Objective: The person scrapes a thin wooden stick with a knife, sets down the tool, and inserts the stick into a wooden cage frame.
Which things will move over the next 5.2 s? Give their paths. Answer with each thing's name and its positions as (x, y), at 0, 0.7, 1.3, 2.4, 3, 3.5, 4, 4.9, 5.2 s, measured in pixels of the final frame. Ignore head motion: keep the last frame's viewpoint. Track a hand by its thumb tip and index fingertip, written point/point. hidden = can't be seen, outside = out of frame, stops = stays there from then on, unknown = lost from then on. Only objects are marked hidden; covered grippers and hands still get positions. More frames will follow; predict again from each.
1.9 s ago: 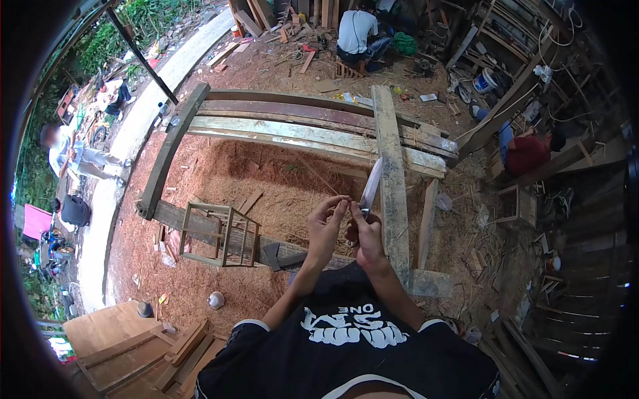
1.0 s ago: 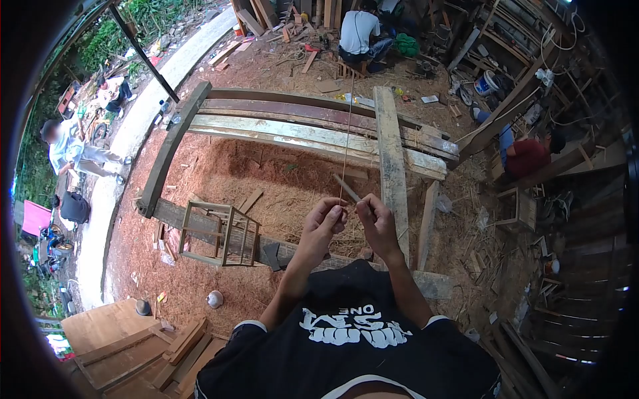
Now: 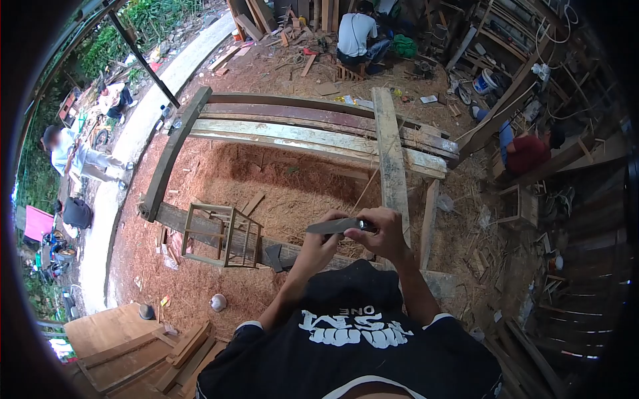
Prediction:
knife with steel blade: (341, 225) (351, 221) (362, 212) (352, 205) (373, 167) (354, 179) (345, 198) (367, 182) (344, 209)
thin wooden stick: (365, 190) (358, 186) (318, 153) (361, 157) (360, 162) (375, 154) (378, 154) (373, 158) (370, 180)
left hand: (341, 228)/(347, 219) (336, 227)/(340, 218) (327, 223)/(332, 219) (335, 233)/(340, 230) (336, 232)/(339, 228) (343, 219)/(348, 215) (343, 209)/(351, 200) (336, 218)/(344, 212) (335, 220)/(341, 215)
right hand: (342, 236)/(360, 224) (351, 230)/(372, 220) (362, 220)/(380, 222) (355, 210)/(376, 199) (375, 174)/(387, 172) (362, 186)/(358, 179) (349, 206)/(357, 181) (360, 200)/(371, 189) (346, 219)/(350, 195)

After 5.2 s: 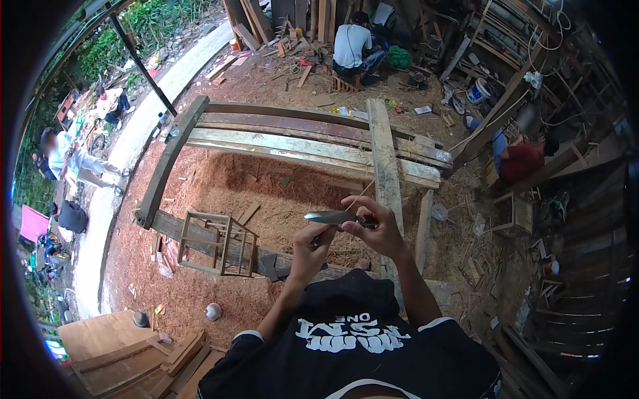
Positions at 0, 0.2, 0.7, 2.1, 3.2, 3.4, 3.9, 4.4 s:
knife with steel blade: (340, 217) (343, 215) (342, 222) (342, 217) (336, 233) (336, 231) (374, 200) (333, 228)
thin wooden stick: (365, 190) (373, 180) (373, 180) (360, 187) (359, 201) (358, 193) (347, 186) (351, 190)
right hand: (343, 227)/(346, 204) (345, 226)/(345, 208) (343, 232)/(347, 212) (345, 227)/(355, 213) (339, 241)/(350, 223) (340, 239)/(352, 222) (374, 208)/(385, 202) (335, 239)/(343, 222)

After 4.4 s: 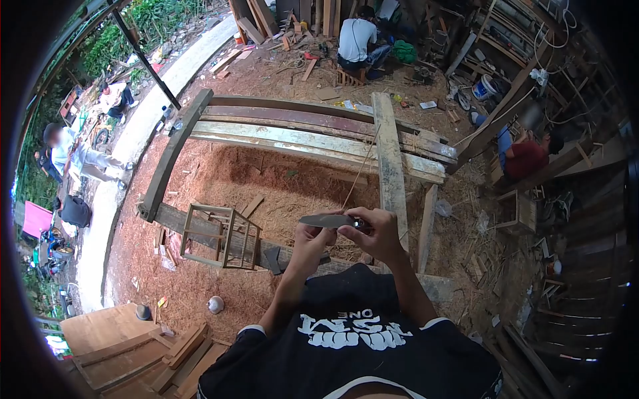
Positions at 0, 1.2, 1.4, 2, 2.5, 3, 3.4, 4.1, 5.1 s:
knife with steel blade: (335, 220) (341, 220) (407, 156) (346, 211) (346, 198) (339, 212) (328, 219) (337, 221) (349, 204)
thin wooden stick: (354, 183) (362, 186) (349, 198) (341, 185) (360, 185) (358, 194) (352, 199) (350, 201) (330, 193)
left hand: (333, 224)/(338, 213) (333, 232)/(341, 220) (323, 237)/(331, 221) (323, 222)/(329, 208) (328, 230)/(336, 224) (333, 221)/(336, 212) (334, 223)/(338, 206) (330, 228)/(336, 209) (317, 217)/(324, 205)
right hand: (338, 231)/(346, 215) (348, 224)/(359, 209) (406, 163)/(415, 164) (346, 219)/(356, 210) (349, 208)/(347, 192) (343, 223)/(343, 199) (335, 229)/(342, 197) (344, 231)/(354, 207) (351, 214)/(362, 198)

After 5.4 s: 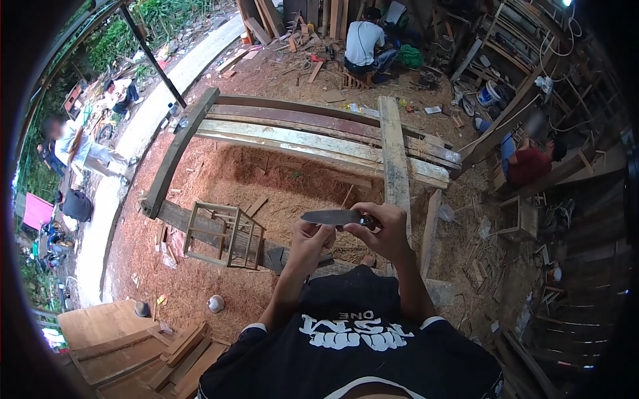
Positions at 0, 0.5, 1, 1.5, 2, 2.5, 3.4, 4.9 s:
knife with steel blade: (338, 216) (355, 210) (355, 209) (332, 228) (386, 176) (363, 203) (390, 187) (336, 225)
thin wooden stick: (345, 199) (345, 199) (334, 201) (345, 212) (338, 227) (335, 206) (327, 209) (345, 210)
left hand: (331, 222)/(336, 214) (327, 232)/(334, 220) (326, 220)/(333, 210) (333, 232)/(338, 215) (328, 233)/(336, 220) (329, 211)/(334, 194) (323, 219)/(327, 201) (335, 231)/(339, 217)
right hand: (344, 229)/(355, 209) (358, 221)/(371, 201) (361, 219)/(370, 205) (338, 240)/(352, 215) (388, 187)/(396, 181) (367, 212)/(377, 198) (392, 194)/(398, 185) (341, 234)/(352, 213)

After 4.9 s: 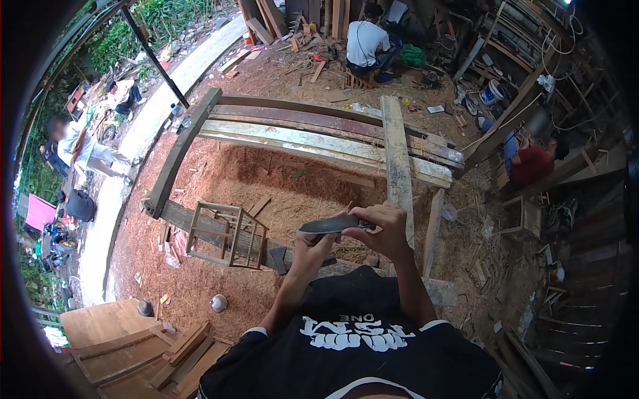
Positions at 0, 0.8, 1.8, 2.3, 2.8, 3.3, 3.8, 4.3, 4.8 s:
knife with steel blade: (337, 224) (345, 215) (385, 314) (399, 282) (405, 251) (398, 259) stops
thin wooden stick: (346, 209) (326, 216) (335, 298) (365, 281) (388, 257) (361, 260) (241, 283) (228, 267) (218, 252)
left hand: (336, 231)/(340, 216) (323, 226)/(330, 213) (334, 290)/(334, 289) (364, 273)/(363, 272) (387, 248)/(386, 249) (342, 247)/(341, 244) (205, 273)/(202, 267) (200, 257)/(187, 247) (183, 241)/(172, 225)
right hand: (342, 233)/(353, 212) (346, 224)/(357, 210) (377, 333)/(386, 323) (400, 298)/(404, 288) (403, 264)/(406, 256) (352, 266)/(349, 264) (231, 269)/(234, 270) (222, 261)/(225, 262) (217, 239)/(221, 239)

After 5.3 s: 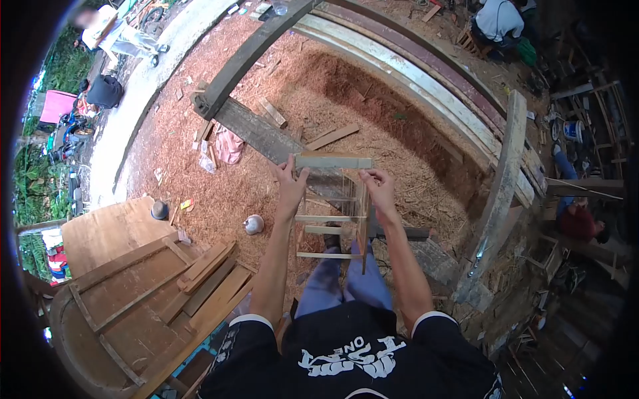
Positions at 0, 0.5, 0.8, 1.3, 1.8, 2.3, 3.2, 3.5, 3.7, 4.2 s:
thin wooden stick: (364, 195) (368, 186) (365, 204) (366, 200) (363, 194) (349, 189) (358, 163) (359, 154) (360, 152) (370, 213)
wooden cage frame: (332, 202) (338, 188) (336, 191) (336, 189) (311, 194) (325, 195) (330, 195) (334, 194) (334, 193) (337, 204)
left hand: (307, 169)/(289, 156) (310, 175)/(297, 161) (307, 206)/(298, 191) (303, 204)/(296, 188) (342, 213)/(332, 189) (323, 216)/(314, 200) (273, 189)/(276, 174) (280, 178)/(280, 166) (284, 176)/(281, 165) (310, 236)/(300, 213)
right hand: (361, 172)/(360, 175) (366, 176)/(364, 177) (361, 203)/(362, 206) (362, 201)/(363, 202) (374, 198)/(369, 197) (356, 194)/(353, 196) (368, 178)/(362, 184) (370, 169)/(365, 177) (371, 166)/(366, 173) (370, 217)/(370, 222)

